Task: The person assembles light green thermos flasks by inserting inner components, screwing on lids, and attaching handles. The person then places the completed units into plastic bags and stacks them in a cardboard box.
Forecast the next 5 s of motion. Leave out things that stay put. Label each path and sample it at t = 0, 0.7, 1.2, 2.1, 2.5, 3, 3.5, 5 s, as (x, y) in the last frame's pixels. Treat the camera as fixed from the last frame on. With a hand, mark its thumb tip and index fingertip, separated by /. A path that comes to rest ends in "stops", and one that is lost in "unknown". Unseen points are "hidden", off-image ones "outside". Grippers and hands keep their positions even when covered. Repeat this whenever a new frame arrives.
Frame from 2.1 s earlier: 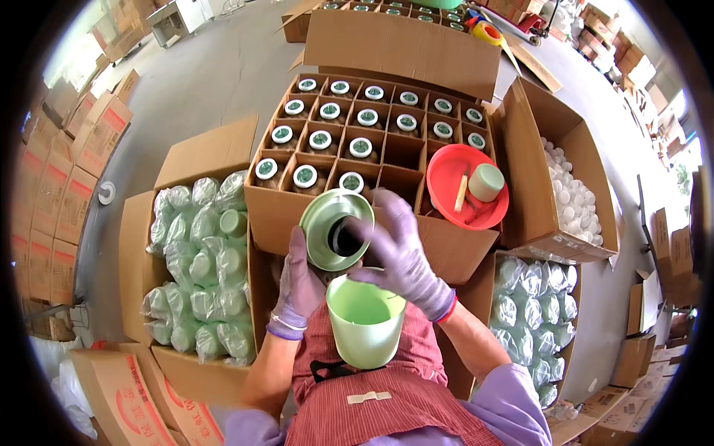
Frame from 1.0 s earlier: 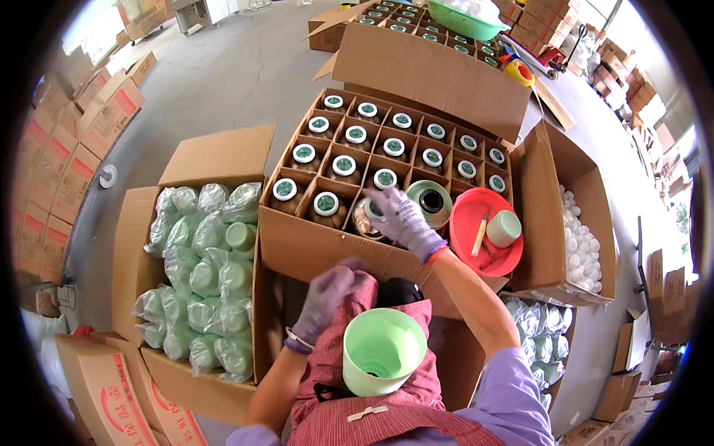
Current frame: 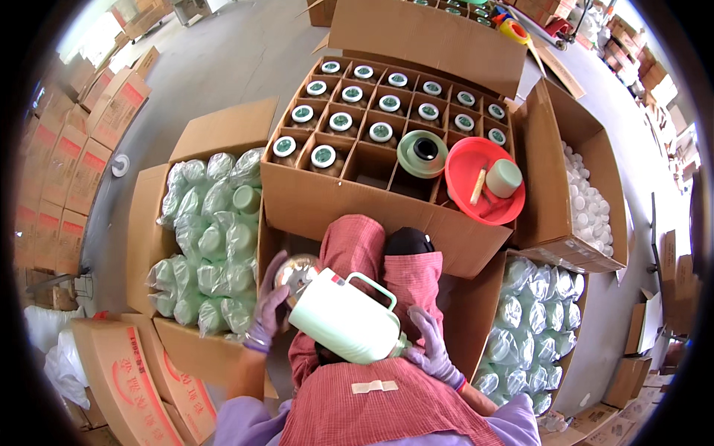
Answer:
light green thermos shell: (347, 320) (312, 314) (319, 282) (366, 303) (366, 303) (366, 303) (367, 310) (401, 301)
green thermos base cap with black center: (423, 153) (423, 153) (423, 153) (389, 146) (389, 199) (371, 234) (368, 271) (454, 308)
silver glass thermos liner: (299, 278) (322, 310) (357, 277) (367, 286) (367, 286) (367, 286) hidden hidden
left hand: (284, 288)/(286, 255) (316, 323)/(315, 303) (285, 278)/(289, 259) (340, 189)/(346, 178) (390, 242)/(393, 193) (369, 274)/(373, 230) (353, 309)/(369, 269) (371, 301)/(390, 284)
right hand: (405, 354)/(412, 314) (323, 345)/(309, 283) (348, 316)/(356, 240) (402, 162)/(385, 137) (384, 213)/(375, 184) (392, 216)/(390, 218) (393, 235)/(389, 219) (441, 283)/(438, 260)

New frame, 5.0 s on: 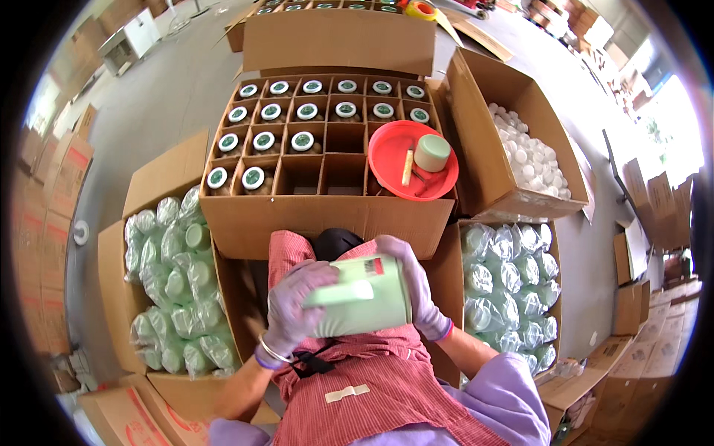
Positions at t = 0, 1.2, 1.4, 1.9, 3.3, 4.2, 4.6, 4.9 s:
light green thermos shell: (355, 297) (331, 268) (317, 269) (283, 276) (282, 277) (284, 274) (296, 275) (316, 286)
green thermos base cap with black center: (400, 290) (379, 259) (354, 253) (307, 250) (310, 261) (319, 261) (334, 258) (352, 256)
red-handled two-prong wrench: (426, 183) (426, 183) (426, 183) (422, 186) (348, 268) (352, 274) (344, 258) (355, 226)
left hand: (322, 303)/(334, 283) (309, 264)/(308, 242) (271, 255)/(279, 241) (241, 261)/(247, 261) (257, 258)/(261, 256) (243, 261)/(251, 252) (252, 262)/(259, 255) (276, 283)/(272, 266)
right hand: (386, 270)/(379, 248) (375, 243)/(371, 219) (392, 208)/(395, 195) (416, 174)/(421, 175) (348, 265)/(337, 258) (351, 270)/(341, 261) (341, 262)/(342, 249) (348, 236)/(357, 236)

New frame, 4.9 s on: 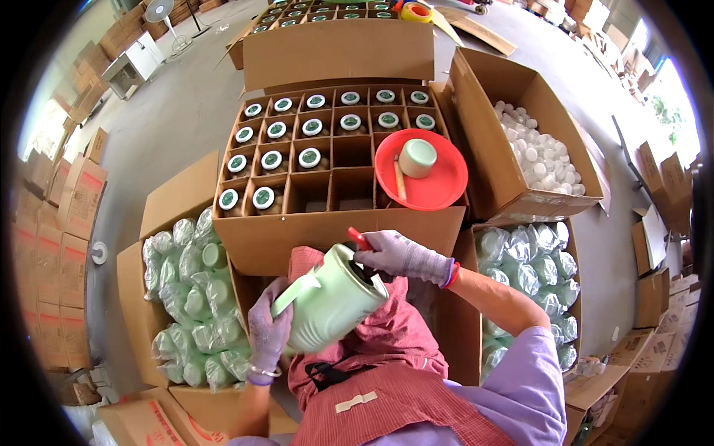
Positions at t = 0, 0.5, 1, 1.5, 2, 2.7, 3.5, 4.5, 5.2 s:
light green thermos shell: (329, 301) (329, 323) (287, 275) (291, 267) (296, 275) (281, 260) (346, 297) (352, 331) (352, 331)
green thermos base cap with black center: (361, 272) (312, 293) hidden hidden hidden hidden hidden hidden hidden
red-handled two-prong wrench: (361, 243) (427, 188) stops
white thermos stopper: hidden hidden hidden (367, 249) (353, 262) (332, 233) hidden hidden hidden
light green cup lid: (417, 157) (417, 157) (417, 157) (417, 157) (417, 157) (421, 149) (349, 227) (331, 293) (331, 293)
clear plastic bag: hidden hidden hidden hidden hidden hidden hidden (181, 267) (180, 179)
left hand: (288, 300)/(285, 283) (296, 331)/(303, 313) (279, 312)/(285, 310) (289, 306)/(292, 302) (297, 315)/(298, 308) (282, 303)/(281, 288) (314, 301)/(309, 274) (170, 260)/(173, 261) (153, 205)/(139, 179)
right hand: (357, 252)/(367, 251) (432, 184)/(432, 175) (516, 164)/(516, 167) (384, 257)/(374, 230) (363, 241)/(342, 244) (407, 156)/(420, 127) (357, 217)/(339, 213) (353, 235)/(347, 222) (235, 179)/(235, 178)

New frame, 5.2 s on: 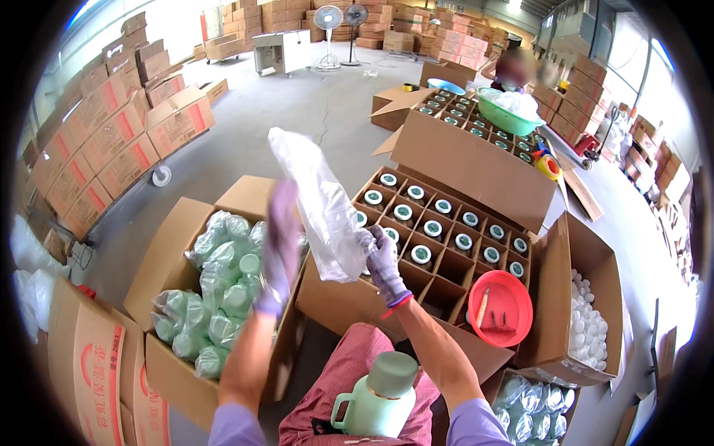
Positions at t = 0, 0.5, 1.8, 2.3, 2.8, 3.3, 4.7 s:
light green thermos shell: (377, 409) (377, 409) (302, 391) (174, 284) (197, 271) (186, 273) hidden
light green cup lid: (392, 375) (392, 375) (243, 373) (157, 279) (193, 263) (182, 269) hidden
clear plastic bag: (321, 206) (373, 292) (289, 391) (169, 282) (195, 266) (184, 271) hidden
light green thermos shell: (281, 284) (281, 284) (281, 284) (281, 284) (281, 284) (284, 282) (261, 249)
light green cup lid: (280, 275) (280, 275) (280, 275) (280, 275) (280, 275) (278, 269) (512, 293)
left hand: (299, 217)/(288, 179) (345, 316)/(352, 304) (287, 408)/(290, 396) (180, 297)/(177, 293) (194, 293)/(187, 294) (288, 279)/(272, 255) (215, 232)/(213, 216)
right hand: (359, 237)/(358, 235) (422, 311)/(429, 302) (361, 399)/(354, 392) (327, 351)/(320, 336) (320, 345)/(316, 333) (318, 349)/(314, 335) (494, 306)/(499, 299)

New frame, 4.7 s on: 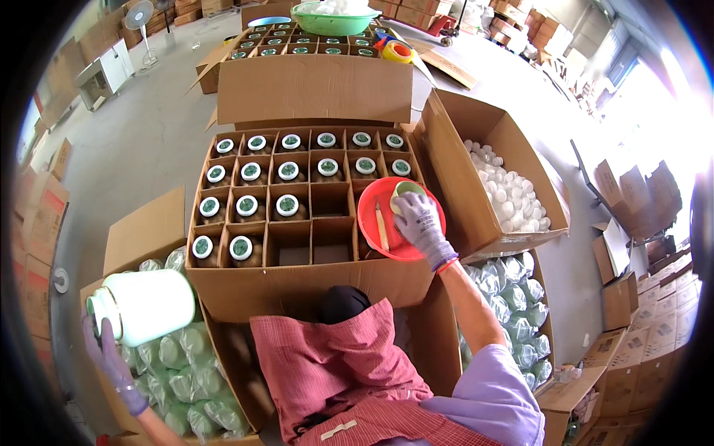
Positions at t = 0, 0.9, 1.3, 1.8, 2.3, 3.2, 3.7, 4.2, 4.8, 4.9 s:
light green thermos shell: (144, 307) (265, 348) (264, 353) (256, 349) (266, 347) (266, 351) (267, 352) (272, 345) (230, 330) (234, 315)
small knife with pale handle: (382, 227) (382, 227) (382, 218) (368, 292) (356, 325) (338, 374) (339, 407) (323, 407) (376, 260) (380, 229)
left hand: (105, 320)/(96, 306) (228, 363)/(185, 305) (254, 393)/(215, 322) (307, 366)/(284, 328) (316, 364)/(302, 329) (319, 366)/(303, 354) (309, 376)/(283, 365) (300, 381)/(276, 360) (204, 376)/(175, 352) (184, 378)/(179, 345)
right hand: (397, 217)/(398, 208) (329, 301)/(327, 289) (376, 231)/(379, 230) (367, 293)/(371, 288) (358, 352)/(330, 332) (345, 380)/(351, 383) (322, 398)/(307, 413) (318, 391)/(290, 400) (382, 282)/(380, 266) (380, 258)/(380, 233)

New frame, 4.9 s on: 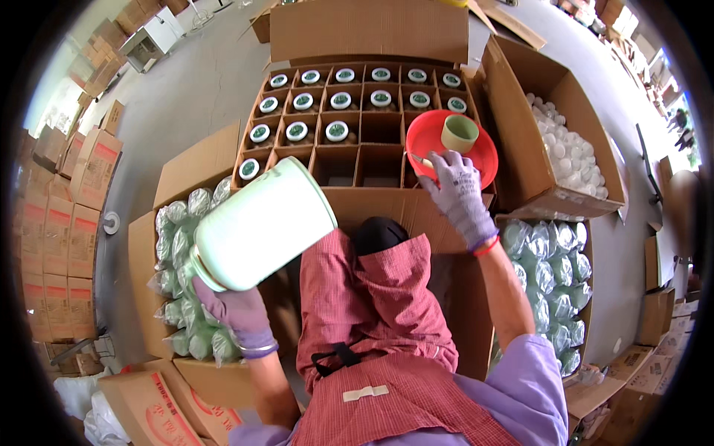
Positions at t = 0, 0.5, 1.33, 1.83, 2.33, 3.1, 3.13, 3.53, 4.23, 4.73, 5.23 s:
light green thermos shell: (262, 227) (350, 303) (347, 296) (347, 296) (347, 296) (347, 296) (347, 296) (347, 296) (321, 317) (294, 320) (292, 308)
small knife with pale handle: (425, 162) (446, 153) stops
green thermos base cap with black center: hidden (346, 268) (348, 265) (333, 226) (344, 200) (363, 160) stops
silver glass thermos liner: (285, 173) (285, 173) (285, 173) (285, 173) (285, 173) (274, 167) (271, 165) (299, 198) (260, 301) (306, 305) (321, 291)
left hand: (201, 285)/(205, 254) (309, 270)/(319, 254) (274, 251)/(298, 240) (324, 255)/(331, 229) (346, 245)/(341, 210) (249, 213)/(267, 204) (244, 209)/(264, 201) (270, 206)/(295, 189) (305, 296)/(301, 262) (293, 318)/(302, 295) (279, 302)/(301, 284)
right hand: (415, 182)/(419, 158) (355, 295)/(356, 280) (396, 262)/(396, 234) (358, 236)/(363, 186) (349, 184)/(342, 175) (273, 174)/(262, 158) (267, 172)/(256, 152) (304, 227)/(288, 204) (381, 346)/(370, 327) (312, 345)/(287, 277) (319, 337)/(301, 255)

